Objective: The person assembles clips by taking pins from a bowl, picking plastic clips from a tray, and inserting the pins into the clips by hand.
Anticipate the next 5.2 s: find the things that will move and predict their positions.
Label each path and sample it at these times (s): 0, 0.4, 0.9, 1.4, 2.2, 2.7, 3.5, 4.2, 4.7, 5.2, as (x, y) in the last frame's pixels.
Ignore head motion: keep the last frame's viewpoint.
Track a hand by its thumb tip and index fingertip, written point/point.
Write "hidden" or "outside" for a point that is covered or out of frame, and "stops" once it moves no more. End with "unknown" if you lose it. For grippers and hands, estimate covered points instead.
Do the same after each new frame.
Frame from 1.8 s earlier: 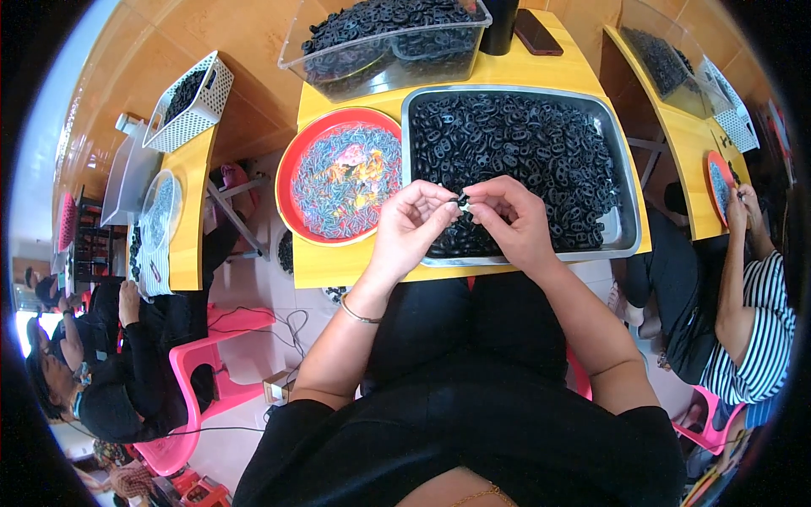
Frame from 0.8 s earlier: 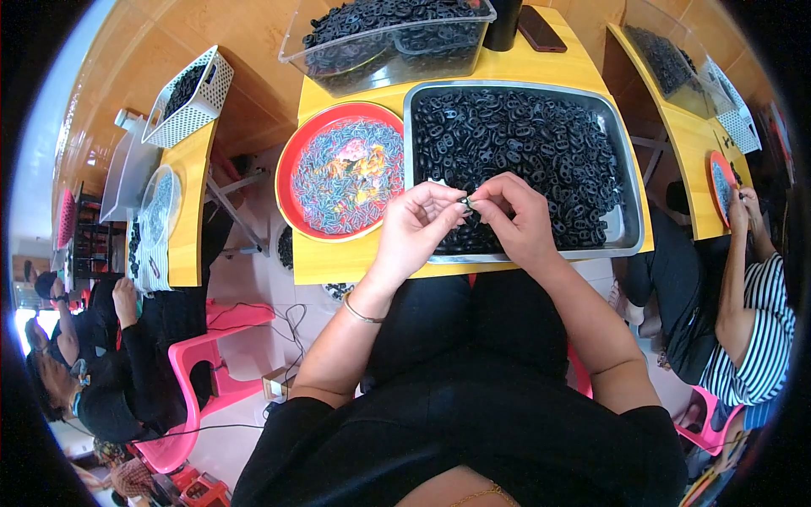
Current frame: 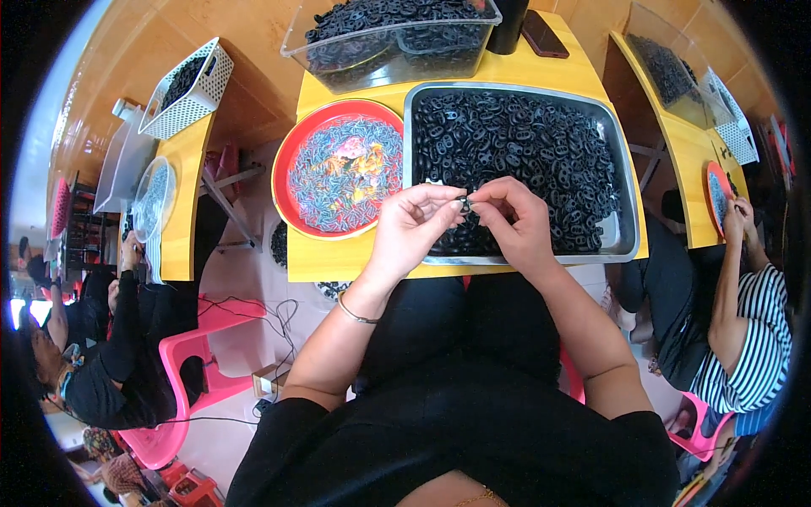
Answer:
black plastic clip piece: (465, 203) (473, 202) (466, 194) (469, 201) (471, 194) (473, 199) (477, 187) (473, 192) (471, 195) (467, 198)
left hand: (460, 202)/(466, 190) (463, 207)/(467, 194) (454, 195)/(457, 185) (466, 204)/(470, 194) (449, 199)/(449, 180) (439, 201)/(447, 192) (449, 192)/(456, 177) (451, 199)/(452, 183) (450, 197)/(450, 178) (457, 204)/(457, 185)

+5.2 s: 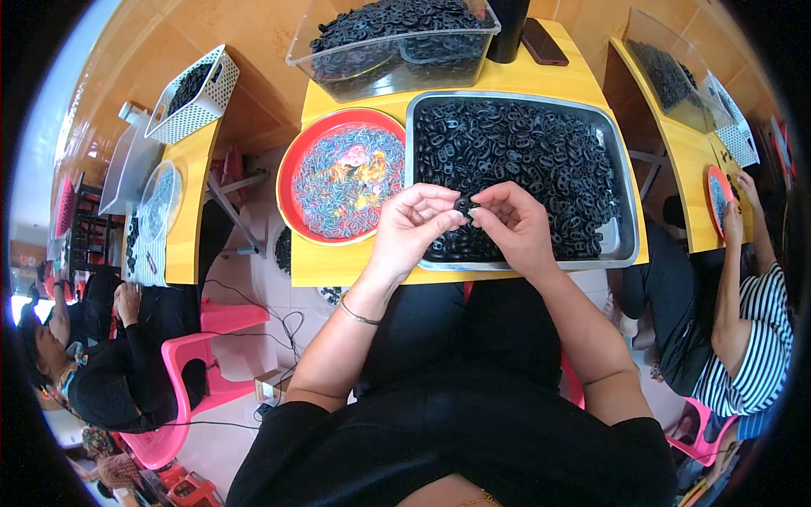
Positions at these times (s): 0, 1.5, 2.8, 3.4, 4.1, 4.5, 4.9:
black plastic clip piece: (468, 204) (467, 230) (460, 229) (460, 229) hidden hidden hidden
black plastic clip piece: (461, 204) (463, 232) (458, 233) (458, 232) hidden hidden hidden
left hand: (458, 210)/(458, 191) (459, 222)/(457, 196) (453, 221)/(453, 195) (454, 220)/(454, 195) (351, 1)/outside (364, 126)/(364, 122) (363, 163)/(365, 159)
right hand: (480, 210)/(479, 199) (463, 239)/(464, 217) (462, 244)/(458, 214) (464, 239)/(462, 216) (467, 220)/(466, 199) (480, 209)/(470, 210) (481, 210)/(471, 213)

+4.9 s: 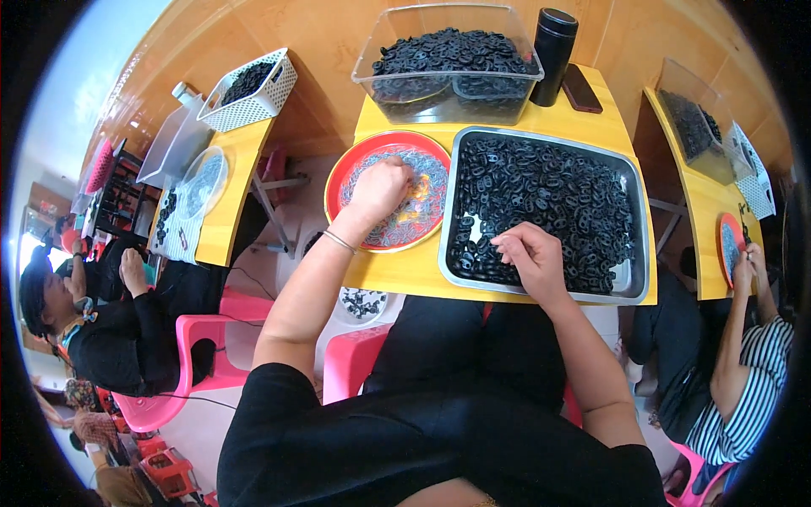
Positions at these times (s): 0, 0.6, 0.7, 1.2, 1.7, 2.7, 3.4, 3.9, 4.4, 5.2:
small metal pin: hidden hidden hidden (413, 198) (401, 196) hidden hidden (503, 245) (457, 214) (473, 230)
black plastic clip piece: hidden hidden hidden hidden hidden hidden hidden hidden (485, 215) (483, 237)
left hand: (408, 181)/(410, 177) (401, 174)/(402, 172) (401, 176)/(405, 176) (407, 193)/(413, 200) (401, 196)/(402, 202) (417, 208)/(415, 185) (252, 179)/(248, 155) (499, 253)/(504, 240) (447, 216)/(442, 212) (468, 233)/(474, 221)
right hand: (510, 236)/(500, 238) (509, 235)/(501, 238) (508, 236)/(502, 237) (430, 210)/(427, 192) (413, 198)/(415, 189) unknown

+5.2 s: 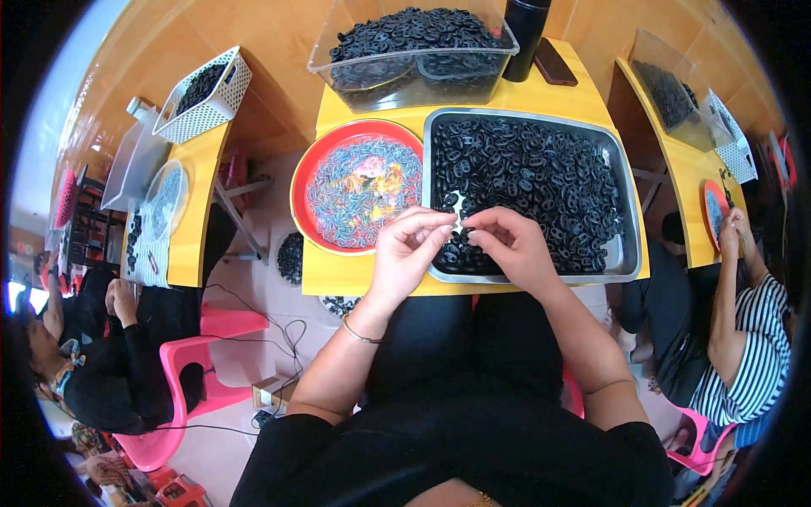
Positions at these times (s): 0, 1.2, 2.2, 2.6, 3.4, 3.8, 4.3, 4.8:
small metal pin: (455, 223) (462, 237) (462, 232) (464, 236) (467, 231) (465, 236) (479, 224) (493, 211)
black plastic clip piece: (466, 229) (468, 237) (470, 231) (468, 238) (473, 230) (470, 235) (468, 238) (499, 212)
left hand: (450, 227)/(455, 214) (462, 240)/(456, 212) (460, 237)/(460, 227) (462, 242)/(465, 227) (465, 240)/(466, 226) (466, 241)/(467, 227) (467, 244)/(465, 231) (453, 205)/(458, 197)
right hand: (476, 234)/(470, 221) (478, 241)/(476, 230) (483, 234)/(479, 217) (483, 239)/(479, 230) (487, 231)/(483, 224) (482, 235)/(481, 229) (485, 236)/(485, 233) (507, 208)/(507, 201)

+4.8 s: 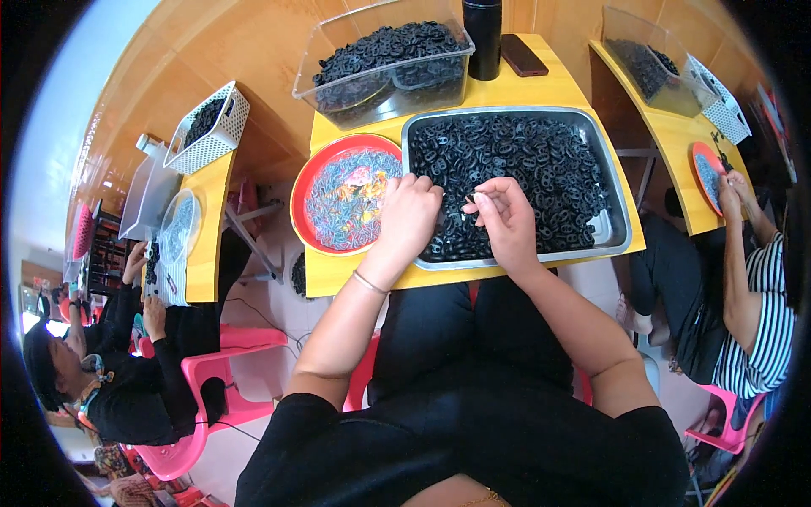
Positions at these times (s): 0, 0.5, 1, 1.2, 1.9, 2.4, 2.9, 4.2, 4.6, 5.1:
small metal pin: (469, 199) (459, 208) (450, 218) (452, 214) hidden hidden hidden hidden hidden hidden
black plastic clip piece: (475, 199) (462, 195) (454, 214) (454, 211) (453, 217) (457, 213) (454, 216) (450, 232) (455, 236) (456, 238)
black plastic clip piece: hidden (451, 195) (438, 209) (441, 213) (437, 215) (446, 214) (448, 216) (448, 235) (453, 239) (454, 240)
left hand: (437, 201)/(441, 192) (446, 199)/(452, 186) (437, 210)/(440, 191) (437, 211)/(440, 193) (434, 210)/(437, 193) (443, 220)/(447, 199) (446, 223)/(448, 203) (445, 230)/(443, 196) stops
right hand: (482, 195)/(481, 188) (480, 198)/(471, 185) (468, 215)/(462, 206) (469, 215)/(462, 204) (469, 218)/(462, 207) (465, 218)/(462, 207) (464, 219)/(465, 208) (451, 246)/(446, 220) (451, 249)/(454, 229) (454, 249)/(455, 232)

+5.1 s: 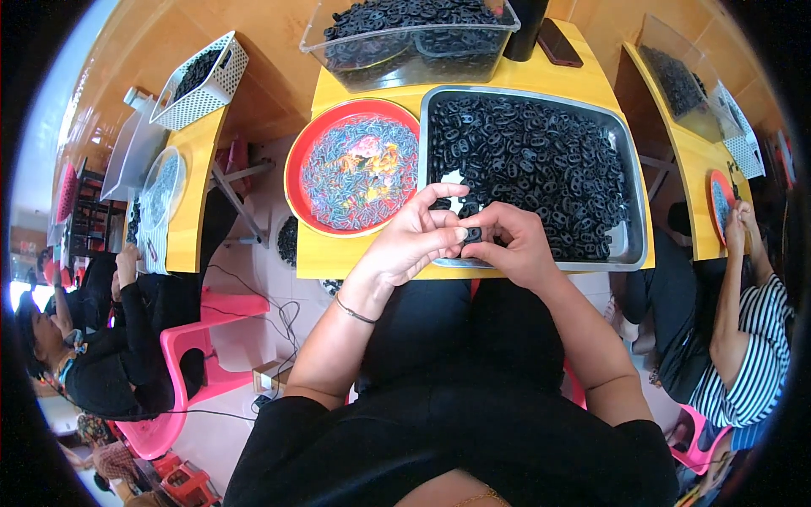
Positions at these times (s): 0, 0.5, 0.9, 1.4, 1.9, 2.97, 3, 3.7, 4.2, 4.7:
black plastic clip piece: (473, 233) (472, 228) (472, 228) (471, 191) hidden hidden hidden hidden hidden hidden
black plastic clip piece: (470, 236) (469, 231) (469, 230) (470, 194) hidden hidden hidden hidden hidden hidden
small metal pin: hidden hidden hidden hidden hidden hidden hidden (437, 161) (430, 186) (446, 190)
left hand: (465, 229)/(467, 188) (460, 222)/(462, 183) (463, 222)/(466, 187) (461, 182)/(460, 148) (358, 75)/(360, 73) (369, 161)/(369, 160) (370, 161)/(370, 160) (430, 162)/(428, 154) (419, 186)/(423, 174) (439, 199)/(439, 177)
right hand: (469, 246)/(471, 226) (471, 243)/(467, 215) (469, 241)/(468, 219) (472, 232)/(472, 210) (481, 228)/(478, 232) (475, 227)/(476, 231) (475, 227)/(476, 231) (494, 201)/(490, 194) (479, 186)/(477, 182) (470, 183)/(463, 180)

